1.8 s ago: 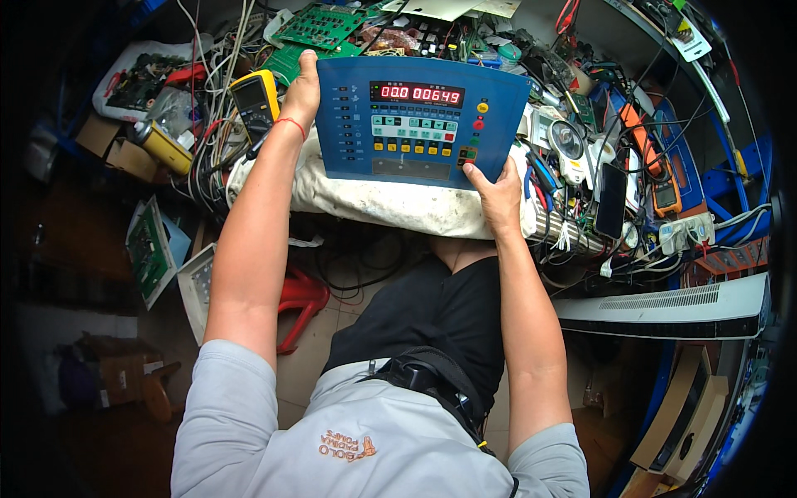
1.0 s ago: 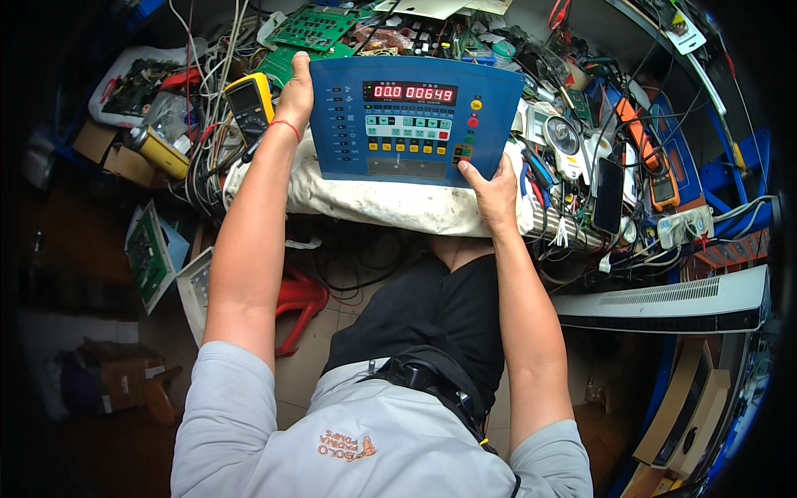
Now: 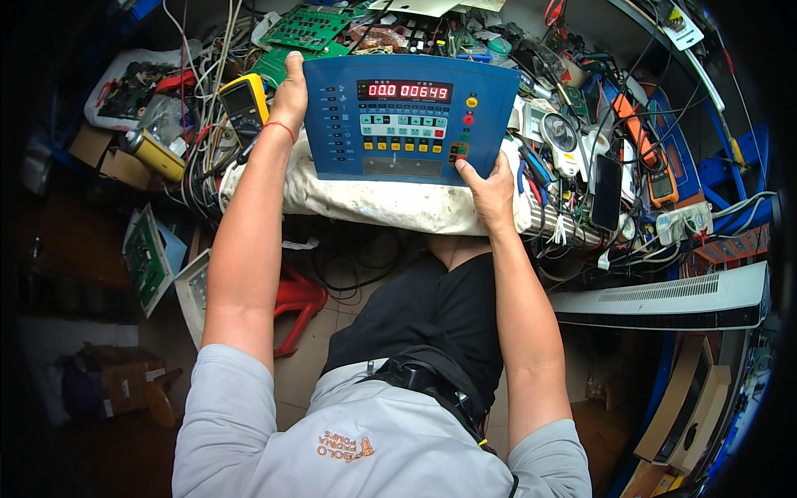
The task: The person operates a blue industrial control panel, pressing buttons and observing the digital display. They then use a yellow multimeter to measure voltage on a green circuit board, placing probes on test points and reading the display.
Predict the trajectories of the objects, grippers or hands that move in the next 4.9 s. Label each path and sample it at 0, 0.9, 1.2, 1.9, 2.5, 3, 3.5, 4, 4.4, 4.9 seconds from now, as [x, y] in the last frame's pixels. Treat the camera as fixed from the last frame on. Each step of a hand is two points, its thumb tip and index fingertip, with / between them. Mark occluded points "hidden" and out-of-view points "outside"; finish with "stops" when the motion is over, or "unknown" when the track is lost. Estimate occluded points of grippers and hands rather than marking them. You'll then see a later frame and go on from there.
right hand: [460, 161]/[476, 147] [441, 154]/[501, 134] [437, 153]/[499, 135] [439, 153]/[501, 138] [456, 160]/[485, 143] [450, 158]/[484, 149] [461, 162]/[481, 144] stops

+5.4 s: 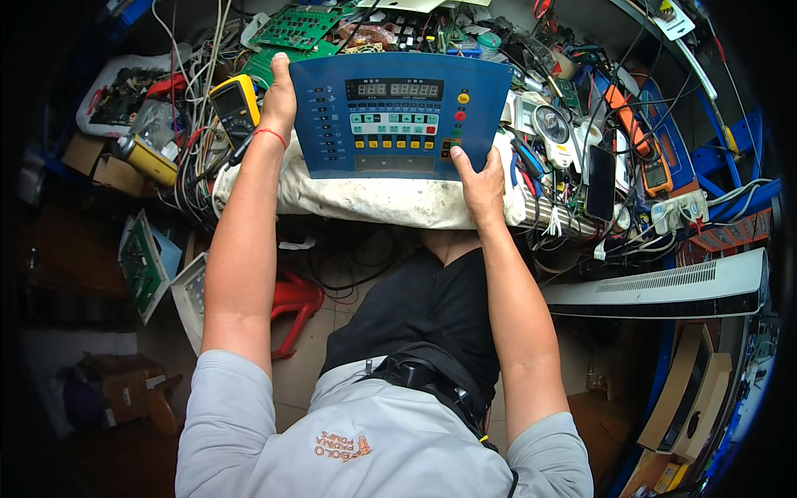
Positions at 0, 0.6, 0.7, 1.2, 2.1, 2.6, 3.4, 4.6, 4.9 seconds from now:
left hand: [281, 53]/[311, 74] [283, 51]/[313, 75] [283, 50]/[314, 75] [281, 52]/[312, 74] [281, 52]/[311, 72] [281, 52]/[311, 73] [279, 53]/[310, 73] [357, 53]/[338, 64] [354, 58]/[348, 64]

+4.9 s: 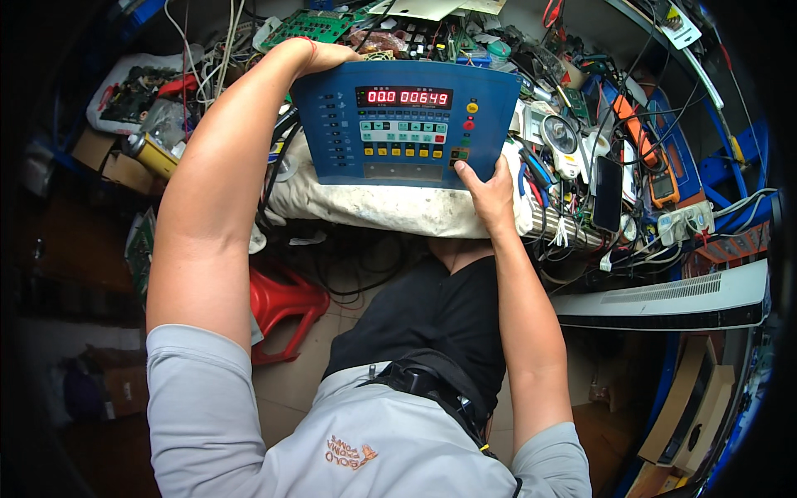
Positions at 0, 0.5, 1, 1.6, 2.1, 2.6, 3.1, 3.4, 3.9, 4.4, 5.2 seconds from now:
right hand: [458, 163]/[477, 151] [461, 164]/[475, 153] [465, 157]/[475, 151] [472, 150]/[480, 151] [466, 155]/[480, 152] stops

